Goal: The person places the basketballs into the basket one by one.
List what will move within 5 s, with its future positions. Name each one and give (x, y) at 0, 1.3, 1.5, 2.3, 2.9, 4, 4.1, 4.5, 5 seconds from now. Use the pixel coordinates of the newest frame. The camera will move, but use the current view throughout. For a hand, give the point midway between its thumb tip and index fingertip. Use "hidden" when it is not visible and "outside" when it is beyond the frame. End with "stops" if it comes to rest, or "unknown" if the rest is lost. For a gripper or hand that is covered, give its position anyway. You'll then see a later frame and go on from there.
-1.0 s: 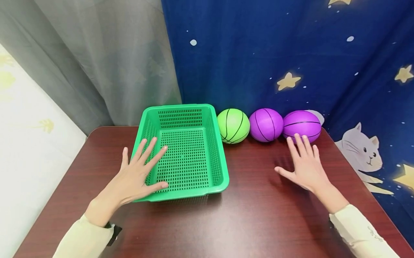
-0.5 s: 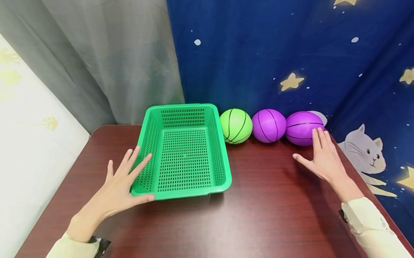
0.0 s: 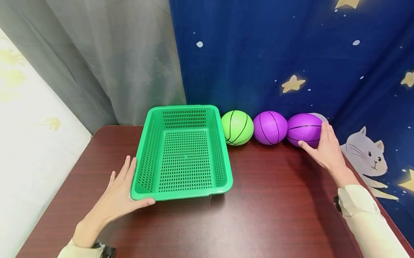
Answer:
purple basketball: (305, 130) (307, 130) (309, 130) (309, 113) (260, 120) (199, 157) (197, 160) (196, 164) (196, 167)
right hand: (310, 132) (310, 127) (312, 126) (313, 113) (265, 121) (200, 155) (198, 157) (196, 162) (193, 163)

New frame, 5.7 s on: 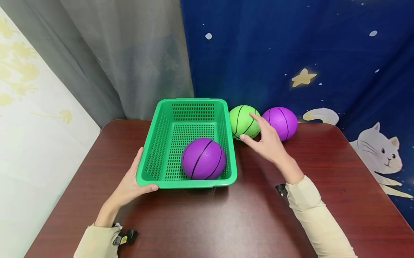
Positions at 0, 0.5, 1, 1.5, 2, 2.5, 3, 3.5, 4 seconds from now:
purple basketball: (279, 124) (279, 124) (279, 124) (279, 123) (279, 124) (281, 124) (287, 117) (271, 102) (240, 93)
right hand: (242, 124) (275, 114) (283, 115) (277, 120) (278, 121) (283, 121) (289, 114) (273, 100) (243, 91)

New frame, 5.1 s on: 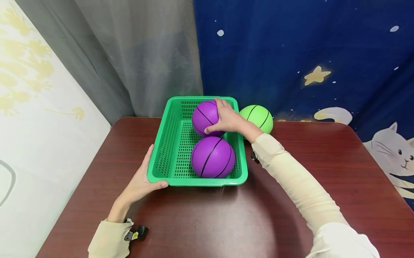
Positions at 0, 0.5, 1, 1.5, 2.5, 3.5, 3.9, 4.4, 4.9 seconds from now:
right hand: (206, 113) (208, 114) (218, 105) (249, 108) (253, 121) (254, 120) (255, 120) (259, 119) (260, 114)

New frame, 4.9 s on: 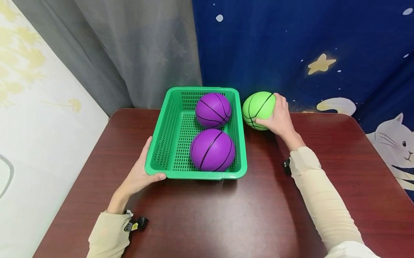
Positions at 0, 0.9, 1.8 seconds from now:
green basketball: (261, 111) (260, 101) (245, 98)
right hand: (261, 106) (262, 96) (247, 95)

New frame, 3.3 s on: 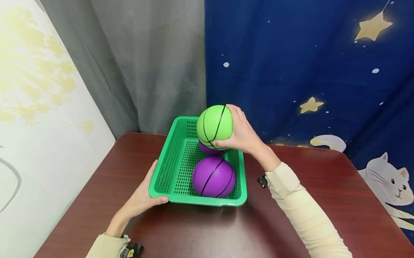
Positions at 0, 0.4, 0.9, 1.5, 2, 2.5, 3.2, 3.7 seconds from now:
green basketball: (216, 127) (210, 127) (203, 129) (192, 133) (188, 137) (186, 141) (185, 147) (187, 145)
right hand: (215, 124) (210, 123) (202, 126) (188, 128) (183, 132) (181, 135) (174, 140) (234, 134)

